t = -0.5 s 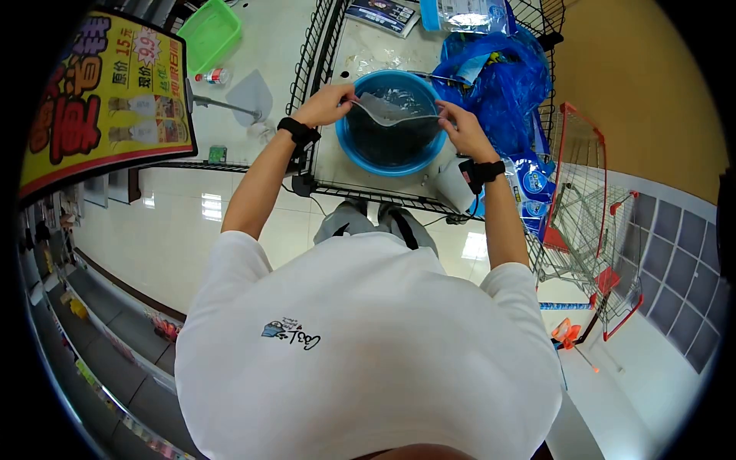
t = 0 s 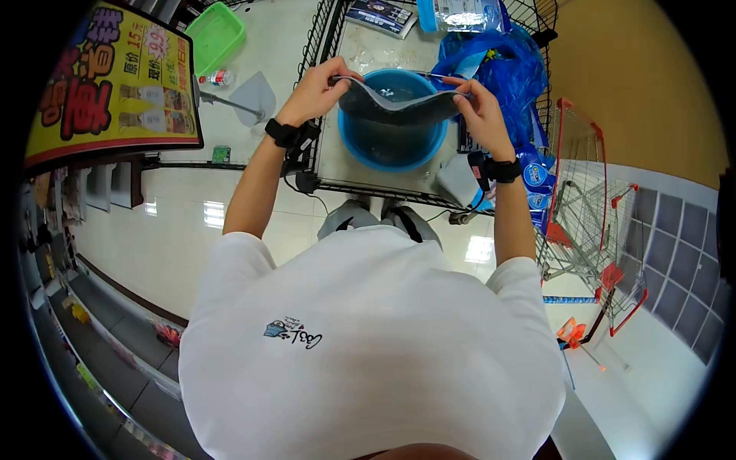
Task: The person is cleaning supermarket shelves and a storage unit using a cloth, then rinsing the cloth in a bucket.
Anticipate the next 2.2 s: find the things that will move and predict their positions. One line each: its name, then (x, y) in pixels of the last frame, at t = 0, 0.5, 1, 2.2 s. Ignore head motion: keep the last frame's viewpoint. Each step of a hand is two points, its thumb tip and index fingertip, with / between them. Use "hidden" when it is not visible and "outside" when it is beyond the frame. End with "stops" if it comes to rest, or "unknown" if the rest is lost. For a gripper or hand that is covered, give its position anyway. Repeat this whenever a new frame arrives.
gray cleaning cloth: (398, 108) (389, 122) (390, 118) (394, 125)
left hand: (344, 80)/(347, 78) (367, 129)/(375, 122) (378, 125)/(376, 128) (347, 106)/(347, 103)
right hand: (455, 94)/(456, 93) (406, 131)/(403, 124) (398, 125)/(399, 127) (441, 118)/(438, 115)

